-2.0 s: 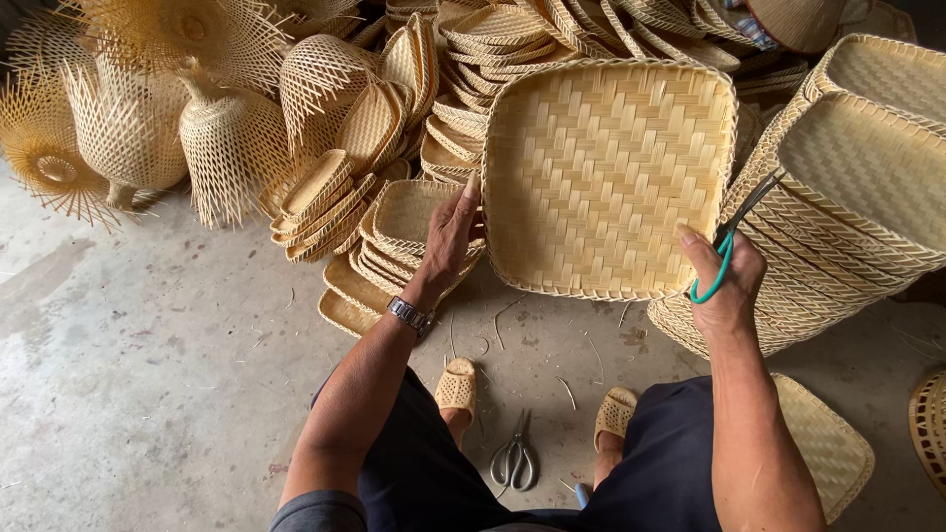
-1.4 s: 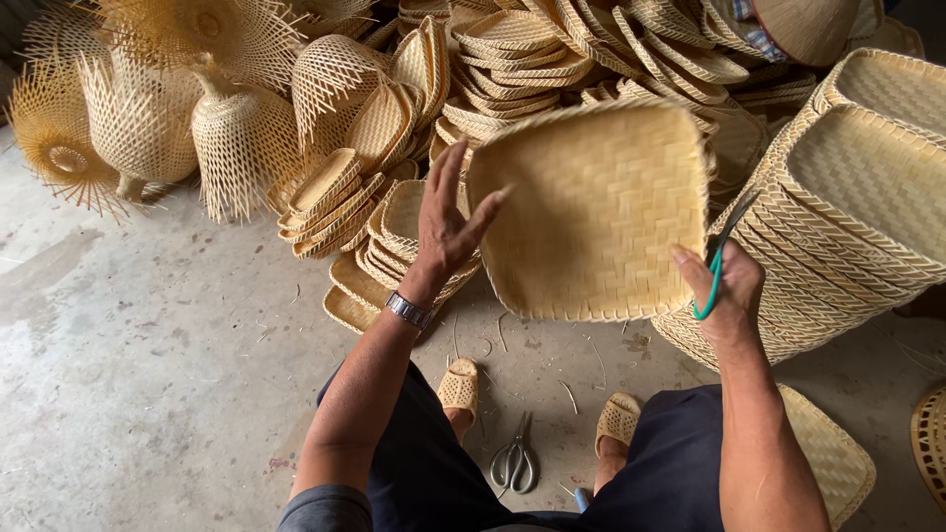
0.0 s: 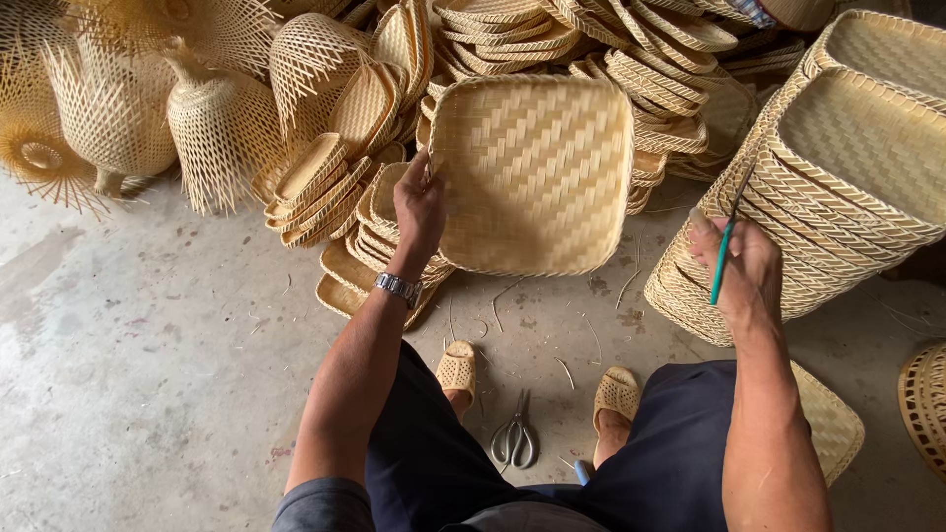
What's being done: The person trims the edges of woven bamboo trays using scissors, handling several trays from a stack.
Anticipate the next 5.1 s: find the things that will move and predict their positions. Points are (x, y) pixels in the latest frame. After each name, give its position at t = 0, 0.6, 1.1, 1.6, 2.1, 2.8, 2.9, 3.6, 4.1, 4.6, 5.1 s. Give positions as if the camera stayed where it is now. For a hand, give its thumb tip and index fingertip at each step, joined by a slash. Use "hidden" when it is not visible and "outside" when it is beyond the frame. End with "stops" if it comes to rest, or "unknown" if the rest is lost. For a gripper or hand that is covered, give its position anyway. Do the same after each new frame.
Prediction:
green-handled scissors: (727, 236) (694, 222) (740, 211) (741, 215) (680, 240) (728, 231) (716, 234) (813, 267) outside outside (849, 484)
square woven bamboo tray: (531, 176) (554, 126) (587, 126) (579, 161) (551, 254) (570, 183) (559, 173) (680, 153) outside (848, 462) (794, 419)
left hand: (443, 168)/(435, 142) (457, 158)/(453, 133) (463, 166)/(466, 140) (499, 171)/(440, 124) (534, 197)/(497, 119) (457, 158)/(469, 153) (448, 155)/(461, 153) (472, 167)/(501, 159) (499, 175)/(506, 176) (529, 204)/(534, 202) (541, 214)/(544, 213)
right hand: (695, 220)/(702, 230) (660, 216)/(658, 215) (699, 210)/(703, 206) (699, 210)/(707, 234) (648, 238)/(665, 235) (694, 221)/(700, 237) (679, 230)/(685, 243) (798, 248)/(806, 266) outside outside (838, 473)/(834, 498)

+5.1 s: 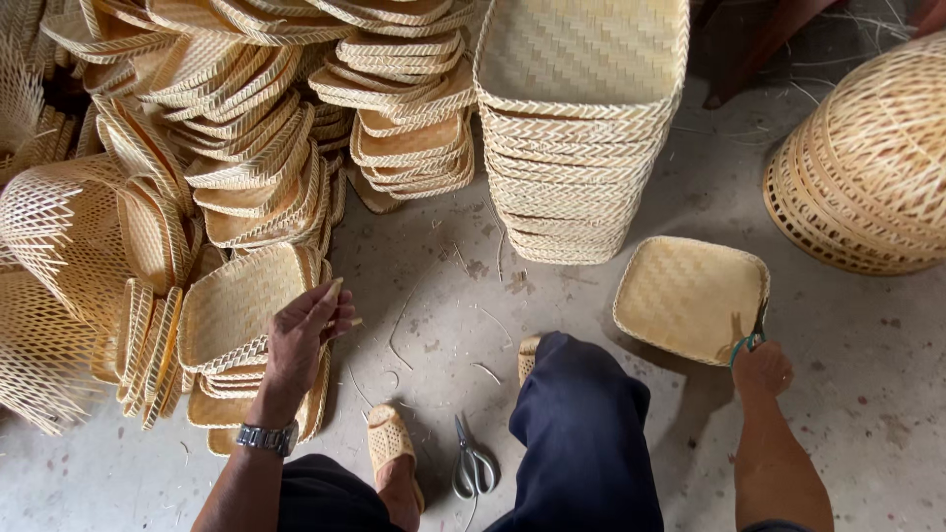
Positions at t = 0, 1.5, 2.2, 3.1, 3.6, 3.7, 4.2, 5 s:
green-handled scissors: (755, 334) (621, 216) (618, 204) (687, 212) (699, 174) (698, 172) (691, 169) (688, 169)
square woven bamboo tray: (690, 300) (651, 307) stops
left hand: (329, 296)/(339, 286) (368, 299)/(372, 281) (380, 315)/(378, 293) (375, 327)/(375, 300) (381, 330)/(381, 304) stops
right hand: (743, 330)/(751, 352) (603, 210)/(607, 223) (601, 193)/(599, 211) (674, 222)/(704, 238) (699, 193)/(730, 165) (697, 191)/(726, 158) (689, 186)/(710, 152) (685, 181)/(708, 152)

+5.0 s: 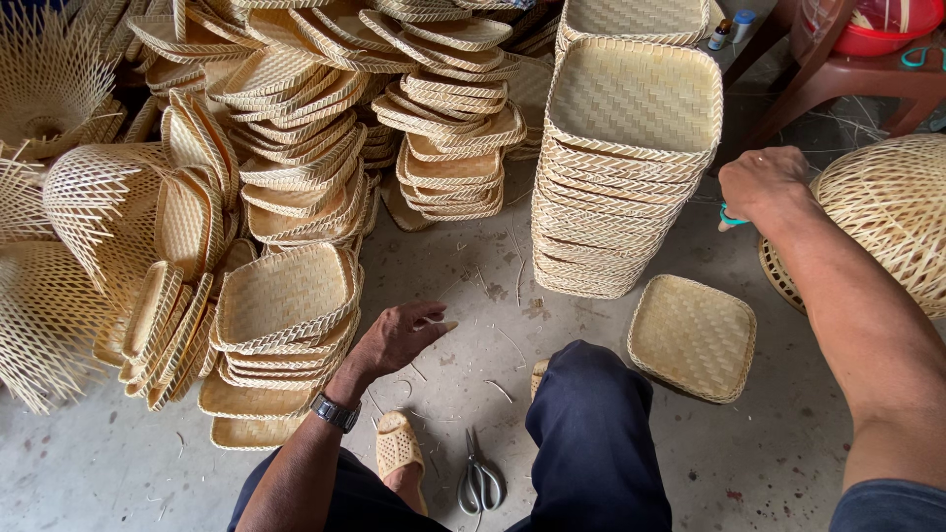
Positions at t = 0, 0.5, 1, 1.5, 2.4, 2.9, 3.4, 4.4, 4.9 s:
green-handled scissors: (729, 214) (728, 214) (724, 219) (585, 324) (483, 309) (431, 244) (410, 258) (499, 165) (461, 246)
square woven bamboo tray: (284, 296) (284, 296) (284, 296) (277, 293) (297, 309) (312, 300) (349, 308) (347, 264) (337, 323)
shallow woven bamboo tray: hidden hidden hidden hidden hidden hidden (378, 301) (363, 395) hidden
left hand: (449, 329)/(445, 306) (449, 329)/(444, 307) (449, 327)/(445, 305) (341, 315)/(329, 287) (337, 323)/(327, 327) (347, 286)/(346, 296) (359, 277)/(363, 282) (159, 297)/(235, 253) (284, 305)/(262, 268)
right hand: (726, 224)/(748, 201) (726, 230)/(746, 201) (718, 241)/(744, 210) (564, 341)/(582, 300) (464, 314)/(493, 308) (406, 248)/(430, 258) (393, 282)/(404, 273) (471, 187)/(492, 201) (461, 265)/(456, 261)

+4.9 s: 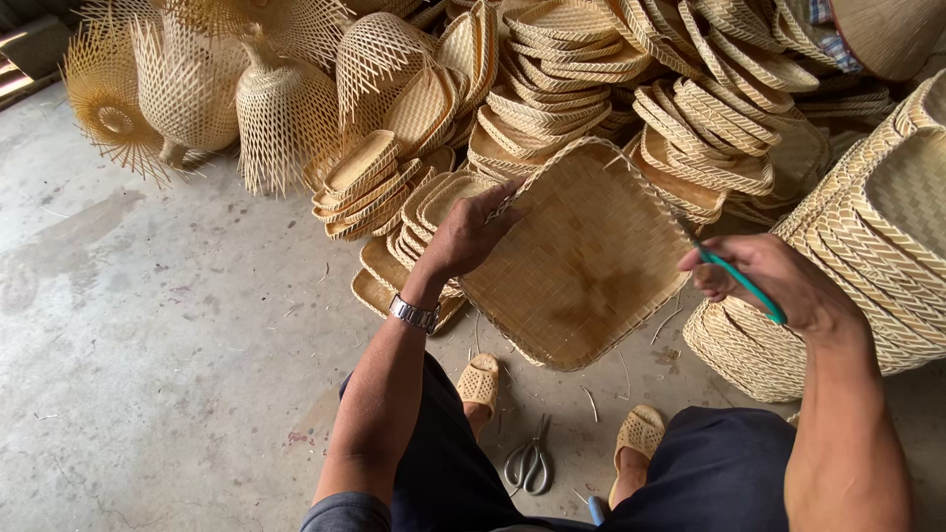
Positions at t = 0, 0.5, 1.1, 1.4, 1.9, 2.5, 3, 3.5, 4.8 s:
green-handled scissors: (709, 259) (686, 247) (689, 247) (686, 250) (683, 254) (680, 255) (687, 276) (691, 267) (791, 236)
square woven bamboo tray: (576, 254) (577, 275) (575, 284) (573, 285) (571, 289) (570, 288) (565, 278) (568, 291) (596, 216)
left hand: (522, 213)/(522, 174) (527, 227)/(533, 191) (529, 235)/(541, 196) (528, 235)/(540, 197) (532, 236)/(545, 197) (527, 237)/(539, 198) (515, 228)/(521, 191) (522, 239)/(533, 199) (496, 191)/(498, 161)
right hand: (704, 275)/(686, 268) (680, 257)/(675, 276) (683, 257)/(680, 278) (679, 264)/(677, 279) (673, 267)/(675, 286) (667, 269)/(683, 291) (656, 297)/(684, 299) (683, 284)/(689, 301) (763, 240)/(758, 241)

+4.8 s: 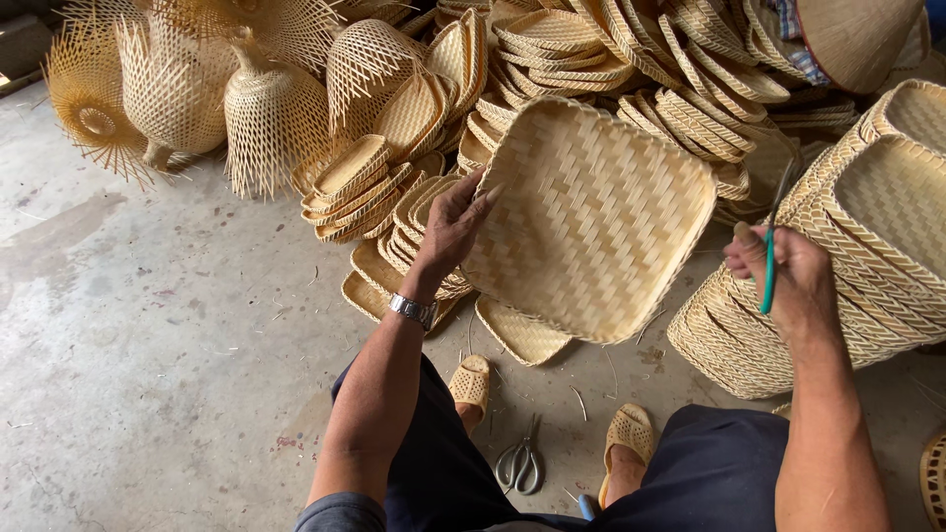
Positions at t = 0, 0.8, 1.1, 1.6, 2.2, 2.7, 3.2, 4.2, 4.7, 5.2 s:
green-handled scissors: (772, 236) (754, 244) (742, 249) (729, 262) (766, 255) (808, 255) (886, 245) (869, 242) (870, 240) (885, 246)
square woven bamboo tray: (588, 219) (612, 244) (609, 262) (616, 281) (629, 265) (664, 203) (718, 194) (702, 202) (702, 197) (730, 190)
left hand: (491, 195)/(492, 166) (568, 236)/(519, 133) (555, 213)/(529, 203) (582, 243)/(549, 186) (558, 216)/(557, 217) (560, 218)/(558, 184) (568, 224)/(575, 177) (564, 208)/(566, 184) (568, 201)/(570, 198) (669, 485)/(703, 421)
right hand: (746, 240)/(740, 243) (718, 252)/(727, 261) (709, 265)/(720, 268) (702, 274)/(710, 260) (737, 242)/(754, 233) (780, 233)/(782, 248) (832, 226)/(836, 243) (820, 237)/(822, 259) (818, 236)/(828, 253) (838, 234)/(854, 247)

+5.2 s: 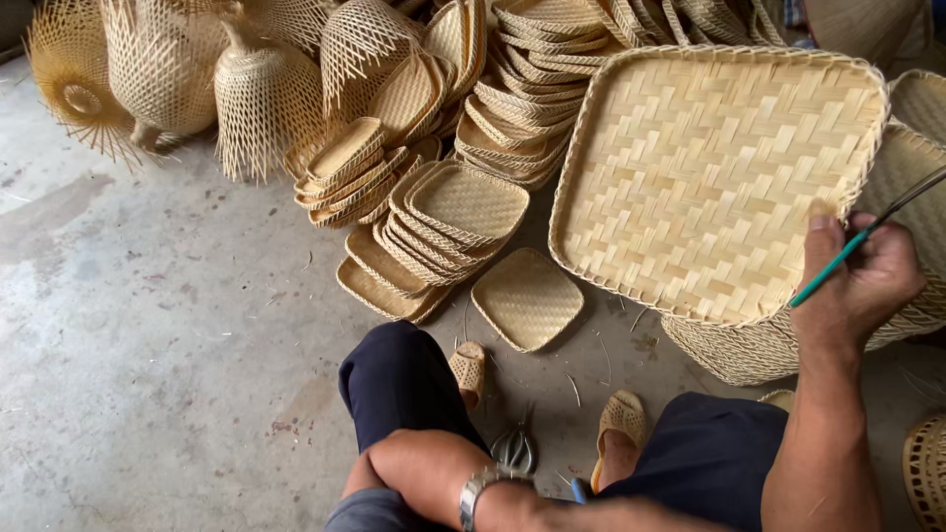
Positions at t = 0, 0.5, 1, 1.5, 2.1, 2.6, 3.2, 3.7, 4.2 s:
green-handled scissors: (865, 236) (852, 233) (853, 234) (867, 236) (863, 239) (846, 218) (665, 244) (720, 244) (681, 252)
square woven bamboo tray: (715, 183) (698, 187) (696, 186) (702, 184) (679, 192) (624, 158) (586, 139) (552, 127) (531, 106)
left hand: (658, 475)/(690, 411) (670, 513)/(690, 441) outside/(697, 483) (662, 528)/(673, 456) (570, 210)/(486, 117) (505, 167)/(512, 163) (474, 168)/(476, 157) (446, 145)/(453, 143) (427, 154)/(430, 137)
right hand: (820, 226)/(835, 238) (809, 240)/(816, 247) (807, 241)/(813, 251) (817, 221)/(826, 240) (804, 231)/(820, 259) (800, 222)/(793, 224) (679, 241)/(684, 227) (682, 243)/(697, 232) (694, 253)/(650, 273)

